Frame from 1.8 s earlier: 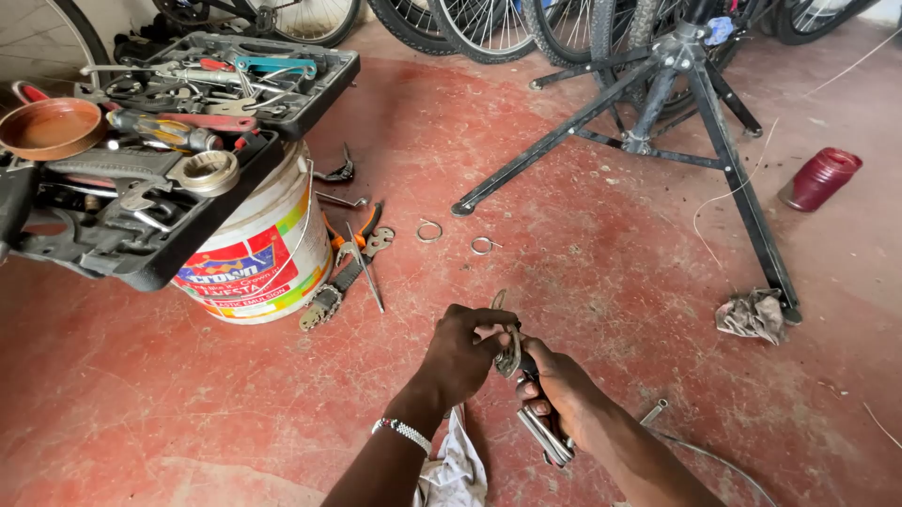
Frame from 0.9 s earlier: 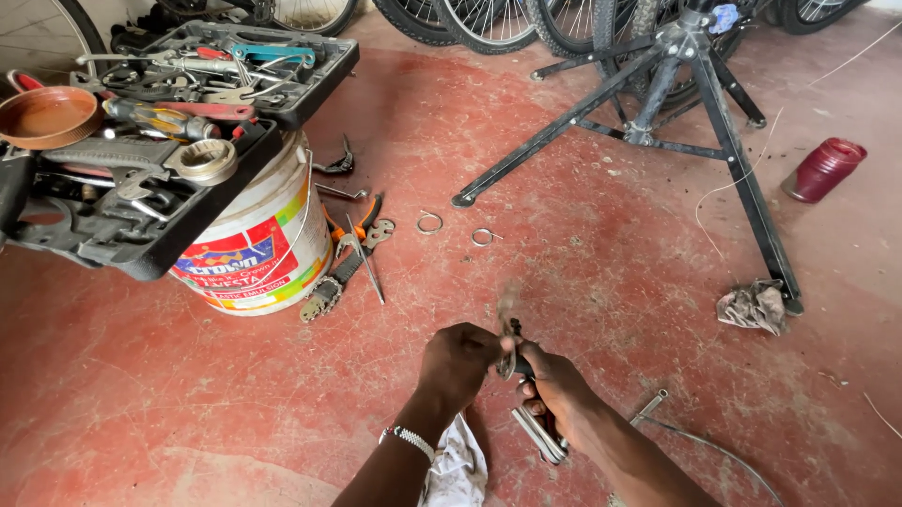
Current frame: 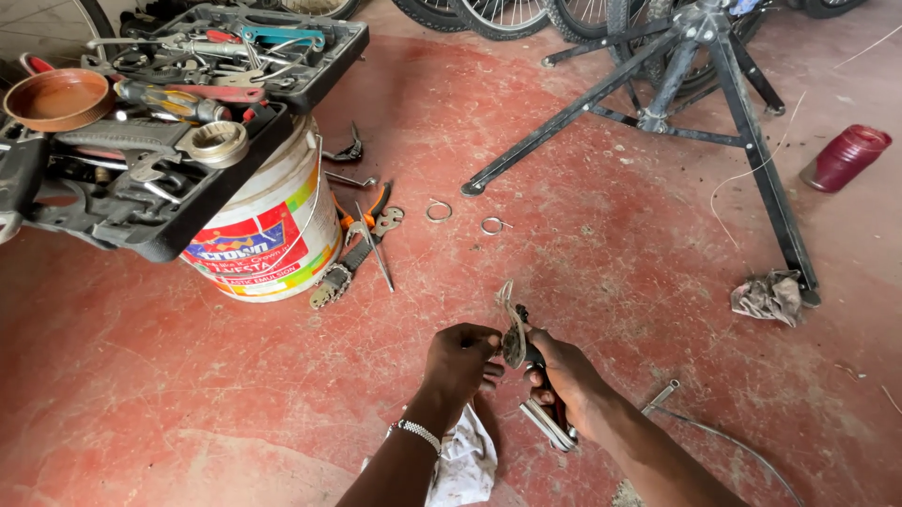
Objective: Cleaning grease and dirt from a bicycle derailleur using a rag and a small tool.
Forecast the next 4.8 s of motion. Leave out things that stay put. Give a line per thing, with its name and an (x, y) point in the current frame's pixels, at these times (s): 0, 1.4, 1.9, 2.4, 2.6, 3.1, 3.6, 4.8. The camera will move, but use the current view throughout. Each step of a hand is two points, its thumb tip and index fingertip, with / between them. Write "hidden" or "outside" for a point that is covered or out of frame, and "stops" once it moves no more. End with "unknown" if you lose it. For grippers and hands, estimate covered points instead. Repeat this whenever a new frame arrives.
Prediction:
metal bicycle derailleur: (517, 338) (518, 348) (515, 358) (515, 371) (521, 375) (520, 382) (501, 381) (471, 377)
red folding hex key set: (551, 418) (537, 411) (539, 418) (544, 429) (546, 434) (546, 440) (543, 454) (577, 433)
small black jockey wheel: (510, 346) (503, 361) (480, 367) (460, 372) (452, 374) (452, 376) (445, 376) hidden
left hand: (496, 340)/(500, 340) (514, 362)/(512, 347) (509, 366)/(502, 370) (473, 386)/(482, 376) (466, 397)/(479, 380) (457, 389)/(464, 376) (493, 359)/(508, 365) (454, 352)/(461, 361)
right hand: (529, 328)/(521, 362) (529, 331)/(517, 343) (517, 341)/(524, 368) (520, 360)/(522, 370) (526, 361)/(525, 373) (527, 365)/(529, 383) (533, 346)/(508, 411) (482, 446)/(485, 427)

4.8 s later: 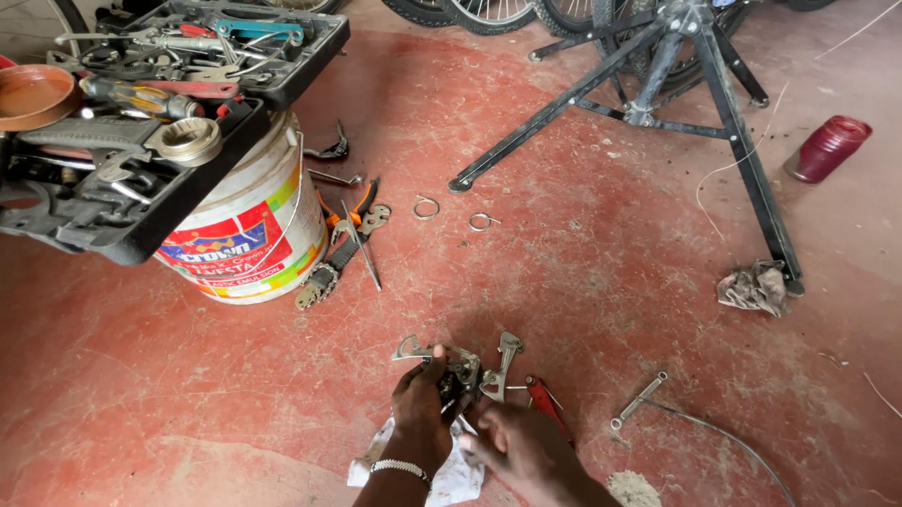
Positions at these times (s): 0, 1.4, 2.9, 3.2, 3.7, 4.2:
metal bicycle derailleur: (454, 375) (489, 370) (512, 353) (503, 429) (533, 415) (336, 411)
greasy grey rag: (753, 287) (541, 383) (580, 157) (666, 177) (610, 125) hidden
left hand: (436, 350)/(444, 359) (405, 319)/(494, 320) (431, 231)/(524, 278) (353, 244)/(535, 284) (462, 294)/(562, 358) (126, 247)/(294, 315)
right hand: (467, 443)/(469, 424) (547, 360)/(547, 363) (532, 240)/(548, 165) (542, 200)/(512, 217) (573, 216)/(549, 252) unknown

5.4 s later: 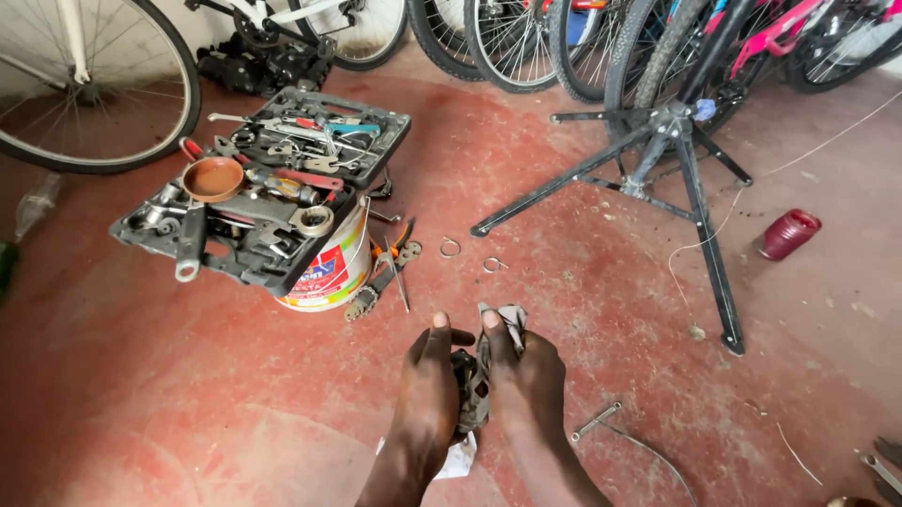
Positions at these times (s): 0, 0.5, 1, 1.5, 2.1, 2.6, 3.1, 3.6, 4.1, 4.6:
metal bicycle derailleur: (471, 383) (465, 399) (450, 393) (479, 389) (480, 392) (447, 358) (472, 360) (468, 347) (453, 365) (461, 390)
greasy grey rag: (506, 325) (495, 335) (491, 346) (498, 335) (494, 328) (468, 322) (509, 324) (512, 331) (476, 445) (482, 380)
left hand: (436, 320)/(476, 343) (417, 337)/(466, 382) (408, 313)/(453, 366) (446, 320)/(473, 378) (446, 329)/(475, 380) (389, 316)/(435, 336) (427, 313)/(460, 341) (434, 305)/(457, 329) (436, 329)/(453, 337) (451, 366)/(459, 372)
right hand: (491, 319)/(492, 368) (483, 333)/(487, 381) (481, 334)/(474, 329) (523, 307)/(512, 351) (518, 303)/(499, 330) (444, 337)/(442, 323) (502, 319)/(497, 342) (503, 341)/(493, 333) (479, 367)/(474, 377) (484, 380)/(484, 396)

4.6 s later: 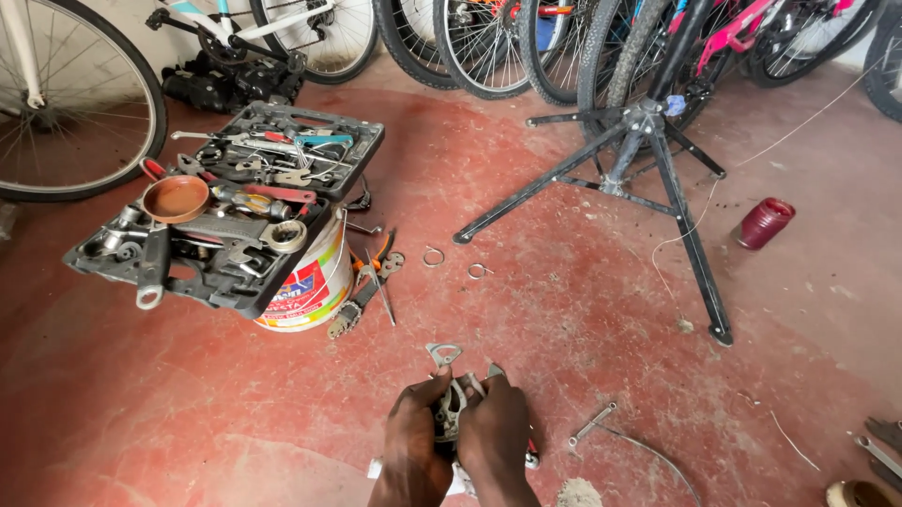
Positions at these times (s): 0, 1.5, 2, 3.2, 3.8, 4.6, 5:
metal bicycle derailleur: (450, 400) (455, 401) (449, 394) (434, 411) (428, 416) (414, 440) (408, 457)
greasy grey rag: (472, 387) (473, 395) (467, 388) (458, 465) (459, 458) (446, 447) (441, 494)
thin metal rod tool: (381, 287) (381, 287) (381, 287) (465, 333) (462, 366) (455, 446) (433, 453)
left hand: (438, 375)/(447, 381) (443, 385)/(449, 394) (438, 373)/(449, 378) (412, 374)/(441, 374) (419, 368)/(445, 374) (363, 398)/(420, 391) (342, 408)/(416, 414)
right hand: (474, 387)/(475, 404) (479, 405)/(477, 397) (469, 392)/(468, 396) (480, 420)/(487, 430) (481, 447)/(487, 444) (449, 482)/(440, 457) (441, 506)/(427, 465)

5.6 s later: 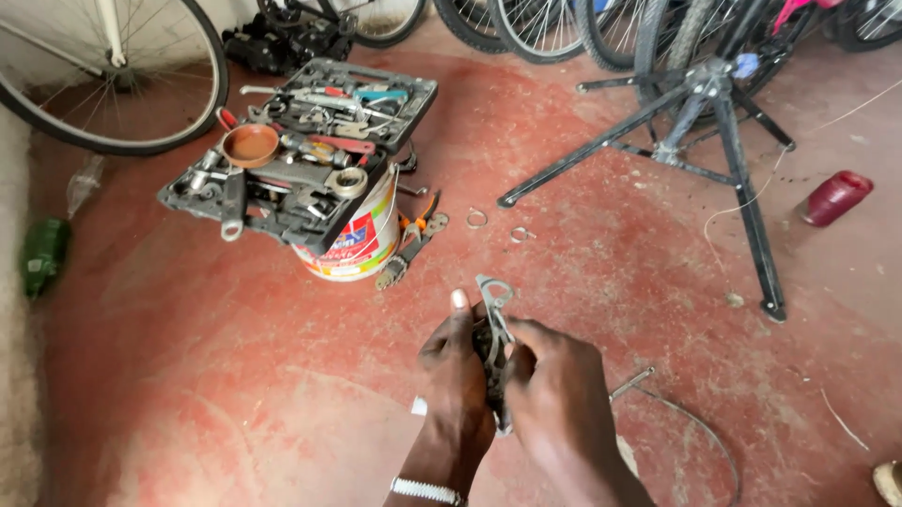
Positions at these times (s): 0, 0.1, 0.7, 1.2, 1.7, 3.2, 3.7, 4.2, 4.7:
metal bicycle derailleur: (492, 345) (487, 345) (487, 351) (494, 355) (499, 362) stops
thin metal rod tool: (505, 328) (496, 341) (497, 338) (506, 351) (513, 346) (513, 348) (509, 351) (513, 355) (515, 347)
left hand: (456, 300)/(490, 322) (450, 303)/(487, 320) (461, 309)/(484, 326) (488, 320)/(492, 320) (470, 312)/(495, 331) (476, 317)/(498, 335) (459, 307)/(496, 336) (469, 310)/(499, 337) (475, 313)/(506, 338)
right hand: (521, 359)/(509, 325) (519, 383)/(502, 364) (514, 366)/(499, 330) (520, 377)/(504, 339) (533, 385)/(520, 341) (535, 385)/(520, 339) (531, 384)/(516, 350) (522, 381)/(519, 364) (521, 370)/(521, 350)

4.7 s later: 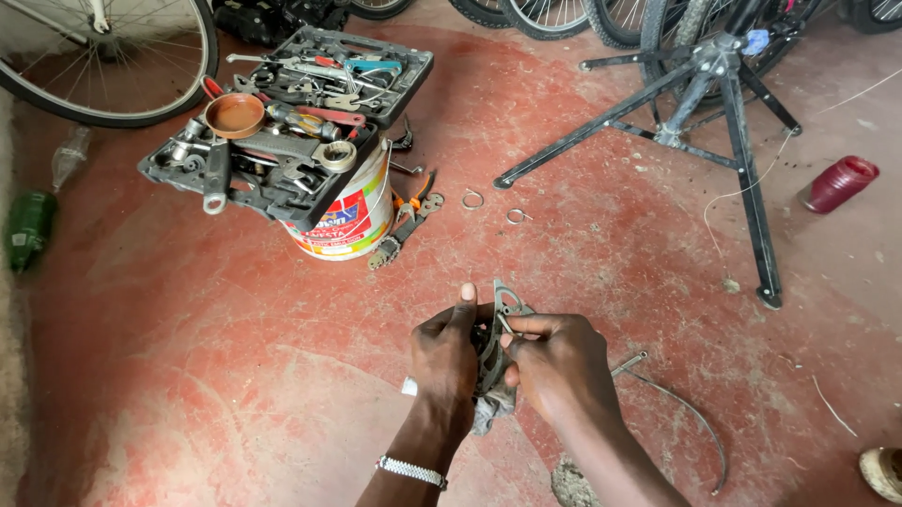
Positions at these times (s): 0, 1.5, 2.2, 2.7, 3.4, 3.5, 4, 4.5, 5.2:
metal bicycle derailleur: (493, 345) (495, 331) (486, 332) (505, 351) (497, 347) (502, 349) (504, 335) (491, 327) (510, 358)
greasy grey rag: (490, 408) (506, 396) (507, 346) (522, 333) (517, 329) (519, 335) (537, 358) (505, 324) (536, 316)
thin metal rod tool: (506, 325) (555, 395) (548, 374) (543, 371) (527, 371) (536, 369) (585, 328) (540, 358) (537, 394)
left hand: (465, 289)/(497, 316) (479, 288)/(498, 306) (451, 285)/(483, 294) (488, 303)/(511, 321) (474, 293)/(495, 308) (481, 301)/(493, 308) (482, 297)/(497, 303) (474, 281)/(488, 294) (497, 318)/(502, 318)
right hand: (512, 349)/(512, 329) (517, 325)/(505, 316) (495, 331)/(492, 312) (505, 325)/(531, 326) (497, 333)/(510, 313) (506, 329)/(510, 324) (554, 298)/(559, 351) (537, 319)/(519, 295) (547, 313)/(524, 352)

